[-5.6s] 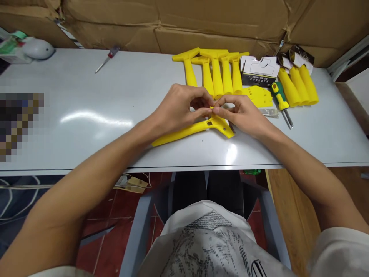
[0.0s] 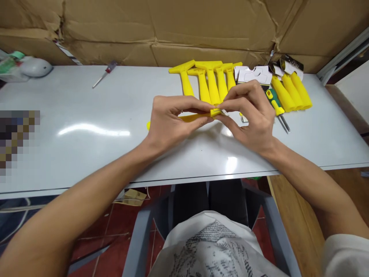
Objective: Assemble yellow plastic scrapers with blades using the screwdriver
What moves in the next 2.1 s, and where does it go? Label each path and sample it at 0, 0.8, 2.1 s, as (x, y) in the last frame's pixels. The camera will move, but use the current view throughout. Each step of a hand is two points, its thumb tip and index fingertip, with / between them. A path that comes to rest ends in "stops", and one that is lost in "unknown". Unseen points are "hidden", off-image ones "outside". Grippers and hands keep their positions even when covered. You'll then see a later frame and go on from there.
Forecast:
yellow plastic scraper with blade: (196, 117) (207, 123) (196, 134)
green and yellow screwdriver: (278, 109) (278, 109) (286, 71)
left hand: (219, 116)/(217, 114) (227, 121)/(212, 112) (209, 126)/(207, 116)
right hand: (220, 113)/(213, 110) (213, 118)/(212, 113) (286, 53)/(311, 6)

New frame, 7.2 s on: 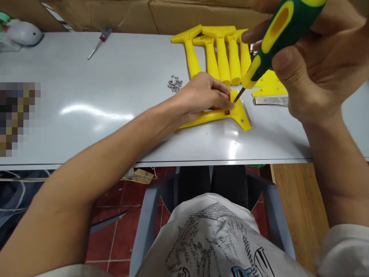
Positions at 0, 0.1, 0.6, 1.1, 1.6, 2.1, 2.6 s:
yellow plastic scraper with blade: (219, 115) (219, 115) (220, 115) (220, 117) (220, 118) (215, 122) (213, 122)
green and yellow screwdriver: (271, 45) (278, 45) (272, 43) (277, 40) (275, 49) (290, 30) (305, 9)
left hand: (235, 110)/(231, 94) (235, 110)/(231, 94) (237, 111)/(231, 96) (236, 112)/(234, 104) (234, 113)/(230, 113) (234, 117)/(230, 117) (226, 112)/(227, 107)
right hand: outside outside/(274, 0) (258, 77)/outside (279, 74)/outside (276, 110)/outside unknown

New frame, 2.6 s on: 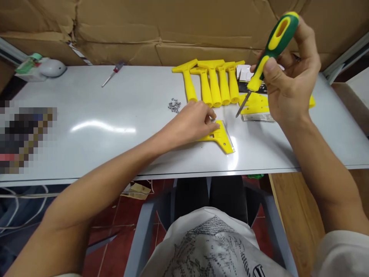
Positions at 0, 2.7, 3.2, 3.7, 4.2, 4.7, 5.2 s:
yellow plastic scraper with blade: (208, 136) (215, 124) (216, 125) (215, 125) stops
green and yellow screwdriver: (267, 58) (240, 79) (239, 81) (239, 81) (234, 88) (241, 82) (242, 81)
right hand: (265, 70)/(295, 14) (238, 83)/(258, 55) (233, 85)/(246, 45) (236, 82)/(251, 39) (242, 92)/(253, 67) (237, 72)/(252, 66) (287, 70)/(250, 56)

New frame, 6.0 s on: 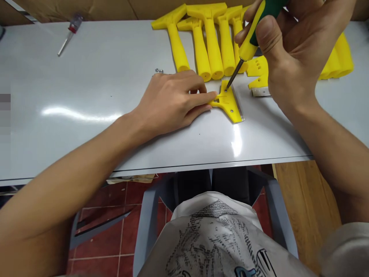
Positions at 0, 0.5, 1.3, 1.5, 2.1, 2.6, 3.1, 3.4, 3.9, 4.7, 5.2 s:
yellow plastic scraper with blade: (214, 102) (215, 103) (218, 105) (215, 104) (214, 105) (213, 107) stops
green and yellow screwdriver: hidden (248, 23) (277, 27) (285, 18) hidden (249, 35) hidden hidden hidden hidden (251, 34)
left hand: (212, 107)/(215, 98) (212, 104)/(218, 100) (216, 109)/(217, 104) (214, 109)/(216, 103) (212, 110)/(211, 101) (211, 108)/(214, 102) (216, 110)/(220, 106) (217, 109)/(218, 106) stops

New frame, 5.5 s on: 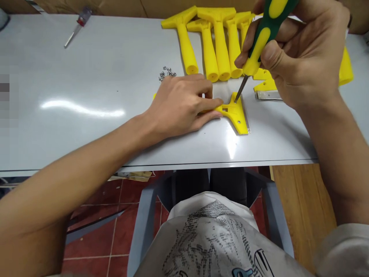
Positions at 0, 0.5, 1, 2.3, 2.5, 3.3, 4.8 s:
yellow plastic scraper with blade: (220, 109) (220, 111) (219, 103) (172, 71) (175, 52) (145, 4) (232, 96)
green and yellow screwdriver: (262, 42) (286, 10) hidden outside stops
black and white cardboard sleeve: hidden hidden (281, 30) (281, 31) outside (234, 34) (219, 58)
left hand: (221, 111)/(219, 109) (220, 113)/(213, 110) (219, 105)/(220, 94) (205, 16)/(187, 78) outside/(190, 48) outside/(153, 0) (212, 58)/(198, 29)
right hand: (256, 61)/(266, 7) (237, 36)/(241, 17) (320, 40)/outside (279, 46)/(280, 36) outside/(321, 11) (226, 72)/(239, 78) (221, 82)/(251, 11)

